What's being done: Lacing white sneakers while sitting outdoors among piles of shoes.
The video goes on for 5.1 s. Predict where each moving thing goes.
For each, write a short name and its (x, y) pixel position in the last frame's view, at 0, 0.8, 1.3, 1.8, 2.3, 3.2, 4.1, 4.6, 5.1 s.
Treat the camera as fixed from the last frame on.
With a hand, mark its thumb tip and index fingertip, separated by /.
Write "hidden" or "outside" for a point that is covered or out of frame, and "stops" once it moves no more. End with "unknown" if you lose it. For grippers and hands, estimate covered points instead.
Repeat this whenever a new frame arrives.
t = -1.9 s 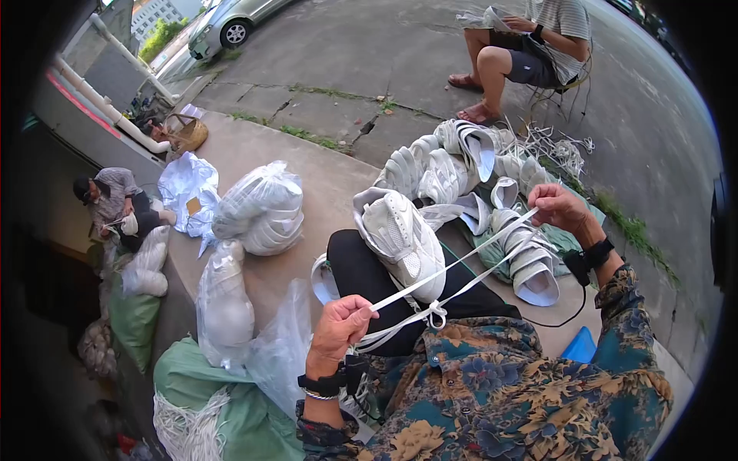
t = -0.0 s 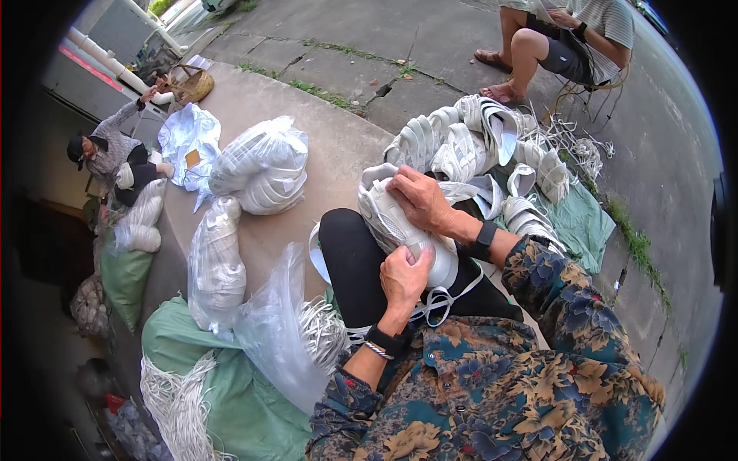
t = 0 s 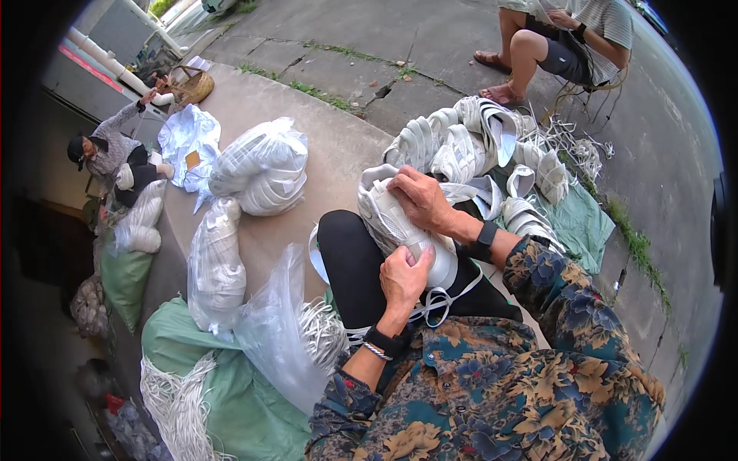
flat white shoelace: (411, 230) (410, 238) (407, 238) (396, 237) (404, 236) (403, 235) (409, 229) (412, 224) (413, 221)
left hand: (430, 250)/(411, 269) (398, 235)/(407, 261) (400, 233)/(408, 256) (397, 244)/(390, 241) (356, 266)/(355, 263) (351, 267)/(368, 257) (224, 372)/(224, 372) (244, 399)/(245, 406) (256, 404)/(258, 410)
right hand: (395, 192)/(394, 186) (423, 233)/(425, 228) (418, 231)/(420, 229) (412, 236)/(402, 228) (453, 226)/(444, 214) (447, 193)/(442, 201) (618, 149)/(615, 146) (675, 205)/(675, 201) (672, 266)/(672, 262)

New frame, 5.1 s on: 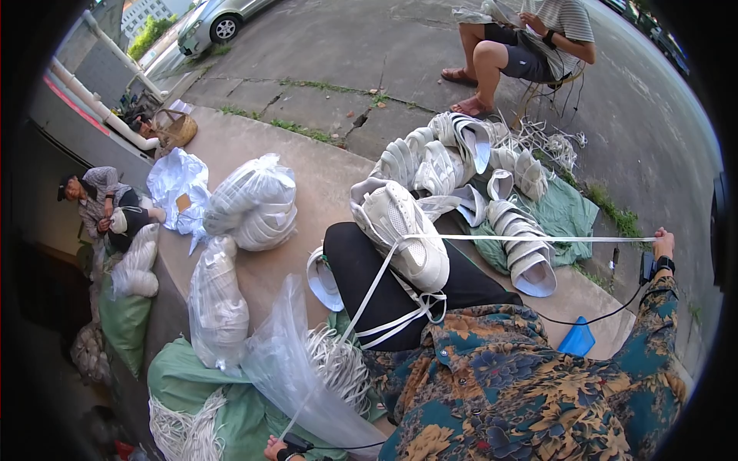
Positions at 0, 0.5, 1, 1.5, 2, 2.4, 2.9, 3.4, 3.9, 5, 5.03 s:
flat white shoelace: (404, 236) (403, 238) (401, 245) (402, 244) (398, 244) (401, 240) (400, 285) (393, 281) (398, 280) (404, 243) (404, 244)
left hand: (271, 436)/(275, 443) (269, 341)/(273, 338) (389, 262)/(396, 268) (390, 259)/(390, 265) (388, 255)/(384, 258) (389, 259)/(390, 266) (386, 260)/(386, 270) (381, 265)/(374, 256) (388, 266)/(383, 265) (400, 239)/(405, 229) (401, 239)/(406, 230)
right hand: (663, 230)/(661, 226) (597, 219)/(595, 220) (418, 228)/(422, 241) (418, 237)/(426, 245) (418, 235)/(420, 232) (404, 218)/(409, 215) (389, 269)/(382, 256) (385, 262)/(381, 249) (382, 255)/(378, 242) (426, 237)/(415, 233) (427, 237)/(415, 234)

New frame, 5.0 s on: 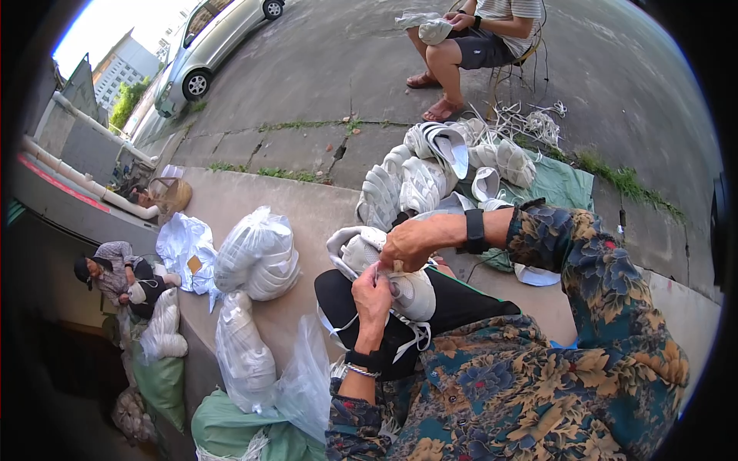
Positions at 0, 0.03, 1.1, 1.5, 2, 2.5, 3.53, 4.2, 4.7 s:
flat white shoelace: (386, 277) (386, 277) (388, 292) (387, 291) (387, 292) (388, 281) (390, 280) (386, 280) (394, 274)
left hand: (382, 274)/(385, 262) (382, 273)/(387, 262) (383, 275)/(387, 279) (380, 277)/(391, 277) (379, 280)/(388, 280) (386, 276)/(393, 276) (388, 269)/(391, 269) (386, 277)/(377, 266) (399, 279)/(380, 258)

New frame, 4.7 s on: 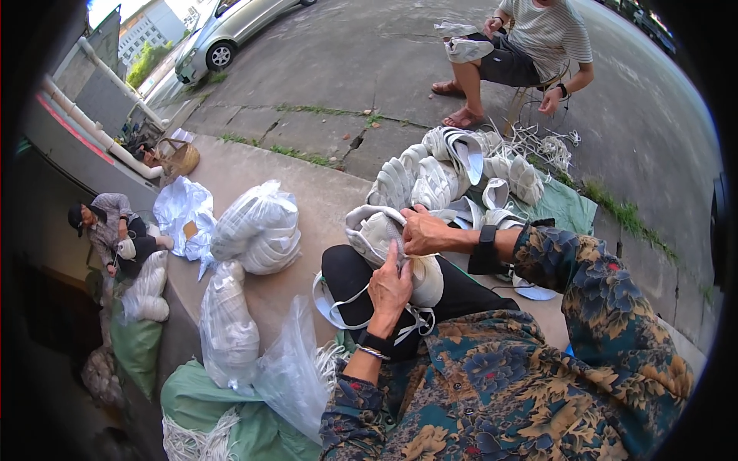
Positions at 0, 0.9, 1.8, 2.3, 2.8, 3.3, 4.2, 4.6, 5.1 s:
flat white shoelace: (404, 258) (379, 271) (381, 262) (382, 265) (380, 264) (379, 268) (381, 230) (370, 211) (365, 270)
left hand: (409, 263)/(393, 240) (363, 270)/(366, 264) (378, 262)/(377, 259) (372, 258)/(367, 250) (369, 250)/(370, 252) (371, 255)/(369, 255) (455, 300)/(450, 282) (406, 267)/(395, 259) (311, 243)/(332, 251)
right hand: (407, 249)/(411, 243) (385, 249)/(380, 249) (382, 258)/(379, 254) (382, 258)/(381, 260) (378, 257)/(377, 260) (376, 259)/(374, 263) (303, 162)/(309, 173) outside (380, 200)/(371, 193)

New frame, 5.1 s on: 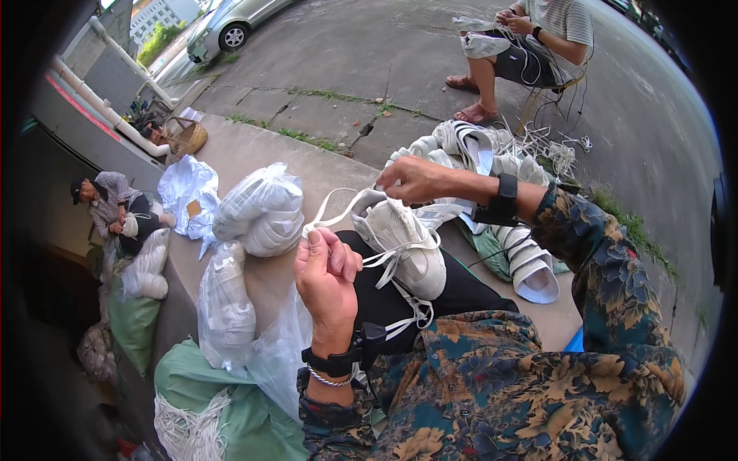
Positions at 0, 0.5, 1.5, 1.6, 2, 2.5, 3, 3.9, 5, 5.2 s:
flat white shoelace: (367, 260) (388, 258) (389, 263) (389, 263) (371, 243) (374, 226) (386, 231) stops
left hand: (313, 229)/(334, 239) (390, 280)/(387, 277) (369, 294)/(375, 290) (373, 293)/(377, 290) (449, 292)/(446, 274) (415, 275)/(412, 271) (397, 262)/(393, 255) (392, 265)/(393, 263) (388, 263)/(385, 259) (388, 266)/(387, 264)
right hand: (387, 190)/(378, 181) (376, 213)/(385, 228) (377, 212)/(380, 223) (377, 212)/(380, 223) (357, 219)/(366, 233) (366, 177)/(372, 193) (419, 246)/(423, 239) stops

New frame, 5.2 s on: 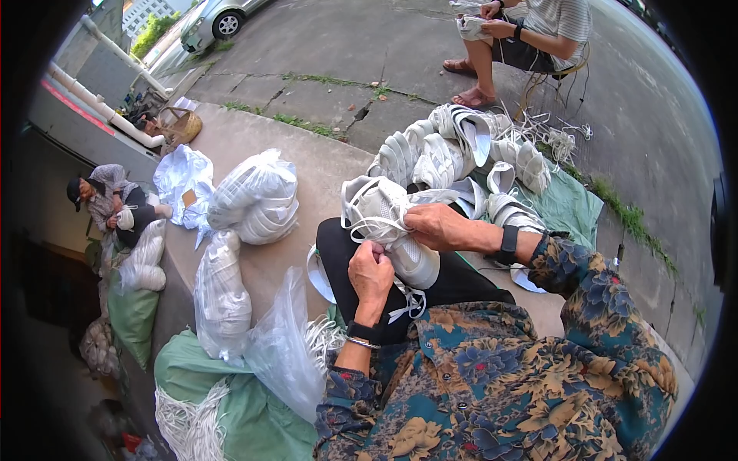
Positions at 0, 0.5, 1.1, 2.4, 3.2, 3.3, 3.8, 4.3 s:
flat white shoelace: (378, 221) (377, 225) (363, 196) (349, 206) (320, 211) (339, 252) (366, 238) (391, 242)
left hand: (381, 254)/(379, 252) (409, 267)/(406, 265) (444, 285)/(440, 254) (391, 250)/(389, 247) (358, 234)/(371, 240) (265, 244)/(295, 257) (209, 270)/(218, 274) (246, 341)/(246, 343)
right hand: (416, 233)/(417, 227) (415, 235)/(421, 229) (303, 107)/(319, 134) (246, 128)/(261, 156) (272, 154)/(289, 170) (361, 205)/(372, 211) (414, 103)/(409, 108) (519, 86)/(515, 83)

